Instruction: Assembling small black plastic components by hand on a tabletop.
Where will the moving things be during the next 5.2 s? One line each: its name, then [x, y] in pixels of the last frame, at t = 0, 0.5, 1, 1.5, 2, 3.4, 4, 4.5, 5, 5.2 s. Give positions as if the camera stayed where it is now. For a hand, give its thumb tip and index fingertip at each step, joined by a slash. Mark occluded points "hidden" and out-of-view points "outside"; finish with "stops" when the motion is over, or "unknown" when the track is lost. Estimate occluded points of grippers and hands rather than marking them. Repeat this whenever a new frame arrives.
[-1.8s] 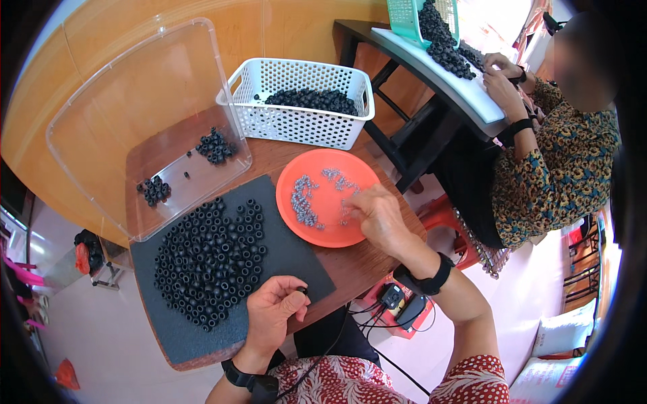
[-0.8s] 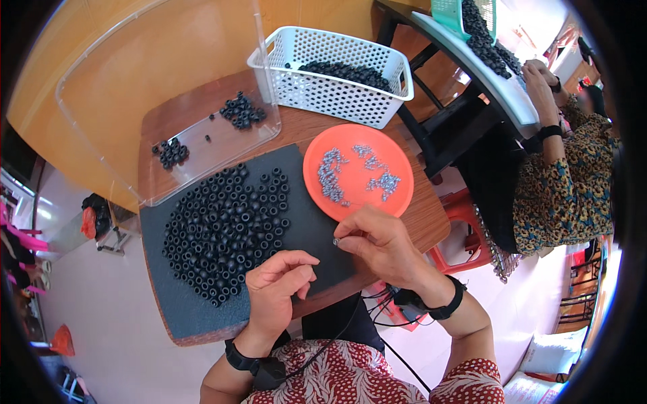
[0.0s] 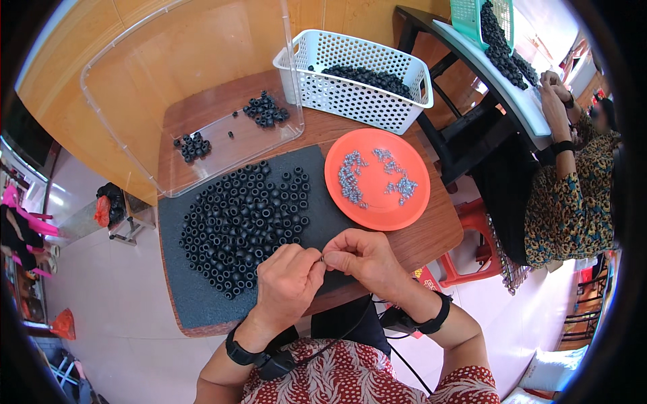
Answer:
black plastic barrel shell: hidden [314, 257] [313, 267] [313, 276] [308, 268] [325, 261] [345, 276] [337, 274] [330, 273] [337, 275]
small metal spring: hidden hidden hidden [313, 249] [321, 222] stops
small black plastic plunger: [231, 134] [231, 134] [231, 134] [231, 134] [231, 134] [231, 134] [256, 162] [293, 203] [348, 260] [346, 276]
left hand: [321, 263]/[318, 258] [318, 265]/[313, 261] [315, 262]/[313, 268] [312, 260]/[318, 273] [297, 252]/[311, 259] [324, 266]/[330, 252] [341, 280]/[352, 270] [335, 279]/[342, 266] [329, 277]/[334, 265] [336, 279]/[340, 266]
right hand: [329, 258]/[328, 258] [327, 251]/[324, 246] [323, 262]/[320, 255] [320, 254]/[319, 247] [323, 246]/[325, 238] [318, 214]/[319, 211] [239, 137]/[240, 135] [261, 134]/[260, 133] [358, 261]/[353, 249] [355, 277]/[349, 264]

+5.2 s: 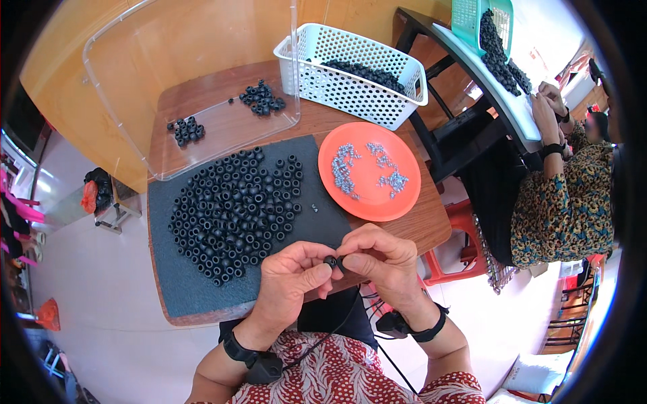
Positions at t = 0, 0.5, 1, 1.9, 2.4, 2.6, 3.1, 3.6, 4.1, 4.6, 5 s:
black plastic barrel shell: [330, 262] [336, 258] [335, 258] [339, 267] [337, 256] [332, 256] [328, 250] [404, 68] hidden hidden hidden
left hand: [329, 265]/[332, 253] [335, 262]/[338, 249] [336, 262]/[337, 250] [331, 264]/[337, 261] [325, 256]/[335, 251] [326, 258]/[337, 257] [324, 252]/[337, 255] [326, 252]/[338, 252] stops
right hand: [347, 264]/[342, 250] [349, 262]/[351, 249] [346, 264]/[351, 253] [341, 273]/[343, 257] [339, 266]/[344, 241] [338, 268]/[342, 241] [334, 270]/[335, 243] [403, 79]/[406, 69] [325, 217]/[322, 212] [322, 224]/[316, 218] [278, 114]/[265, 110]

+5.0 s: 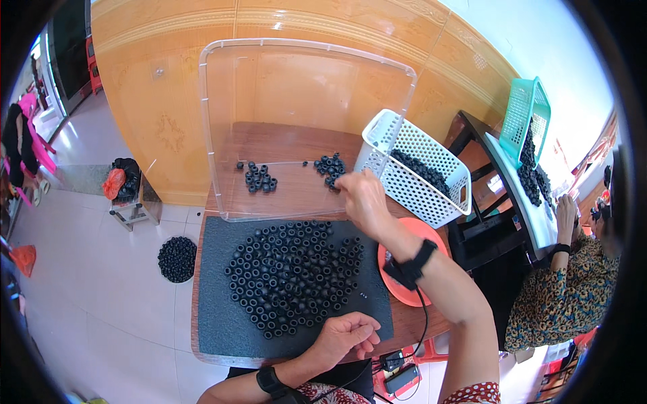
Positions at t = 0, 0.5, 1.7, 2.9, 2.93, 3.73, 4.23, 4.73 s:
small metal spring: [363, 295] [363, 295] [363, 295] [363, 295] [363, 295] [359, 297] [370, 327] hidden
black plastic barrel shell: hidden hidden [372, 314] [370, 324] [370, 324] [354, 322] [363, 327] [368, 326]
left hand: [371, 326]/[378, 327] [373, 333]/[381, 335] [349, 311]/[357, 308] [367, 327]/[369, 317] [366, 327]/[369, 317] [353, 323]/[356, 317] [363, 330]/[367, 321] [368, 327]/[373, 322]
right hand: [351, 193]/[340, 186] [339, 185]/[327, 180] [376, 317]/[373, 295] [379, 325]/[384, 320] [379, 324]/[385, 319] [364, 302]/[370, 298] [375, 329]/[375, 329] [377, 327]/[375, 338]

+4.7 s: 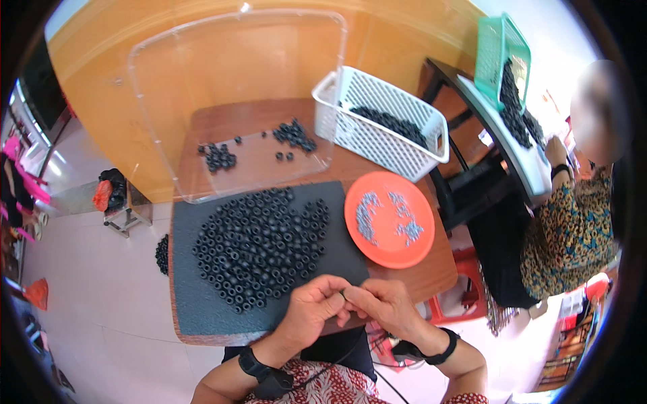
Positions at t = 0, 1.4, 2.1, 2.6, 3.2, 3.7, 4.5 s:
black plastic barrel shell: [343, 293] [358, 305] [352, 286] [349, 286] [355, 300] [359, 306] [351, 297]
small black plastic plunger: [264, 134] [266, 146] [308, 217] [358, 296] [363, 301] [363, 306] hidden
left hand: [342, 295]/[349, 289] [354, 309]/[363, 302] [355, 290]/[356, 281] [348, 289]/[351, 282] [350, 300]/[355, 294] [353, 302]/[361, 301] [348, 298]/[353, 293]
right hand: [351, 293]/[354, 306] [274, 148]/[274, 144] [361, 300]/[369, 295] [363, 302]/[366, 293] [367, 301]/[370, 293] [366, 307]/[368, 300] [357, 304]/[364, 295]

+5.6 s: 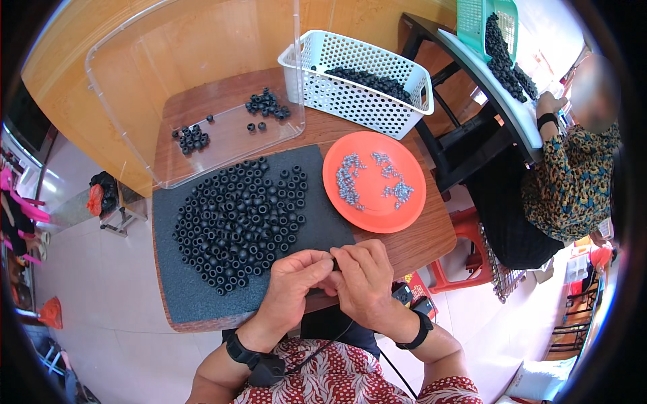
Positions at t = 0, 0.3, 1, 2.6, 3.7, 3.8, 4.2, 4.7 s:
black plastic barrel shell: [335, 265] [332, 263] [391, 124] hidden hidden hidden hidden hidden
black plastic barrel shell: [262, 126] [262, 126] [262, 126] [333, 254] [337, 259] [336, 259] [338, 261] [333, 255]
left hand: [326, 260]/[335, 262] [327, 264]/[339, 272] [328, 255]/[341, 255] [335, 258]/[337, 248] [338, 265]/[337, 256] [338, 265]/[337, 256] [340, 267]/[338, 257] [336, 260]/[338, 249]
right hand: [336, 273]/[340, 250] [335, 274]/[338, 252] [390, 139]/[394, 130] [341, 262]/[342, 250] [393, 204]/[390, 196] [392, 202]/[390, 194] [390, 202]/[387, 197] [365, 236]/[370, 227]

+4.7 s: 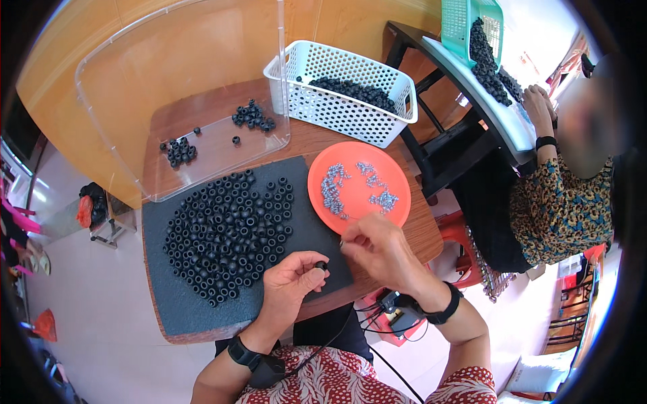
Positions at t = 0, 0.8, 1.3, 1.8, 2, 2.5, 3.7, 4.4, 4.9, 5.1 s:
black plastic barrel shell: [320, 266] [315, 271] [297, 263] [302, 267] [299, 268] [295, 268] [308, 268] [328, 277] stops
small metal spring: [342, 242] [321, 269] hidden hidden hidden hidden hidden hidden hidden hidden
small black plastic plunger: hidden hidden hidden hidden hidden hidden [276, 177] [334, 279] stops
cluster of small black plastic parts: [253, 117] [253, 117] [253, 117] [246, 118] [233, 127] [220, 126] stops
left hand: [324, 271]/[325, 259] [324, 275]/[326, 263] [315, 267]/[318, 256] [324, 271]/[330, 262] [327, 275]/[333, 263] [328, 276]/[336, 266] [322, 272]/[326, 263] [327, 281]/[332, 268] [332, 284]/[335, 272] [332, 283]/[333, 272]
right hand: [351, 246]/[356, 237] [327, 267]/[332, 265] [316, 258]/[327, 264] [264, 130]/[259, 117] [252, 133]/[245, 126] [246, 118]/[239, 119] [282, 176]/[281, 171] [341, 282]/[340, 270] stops

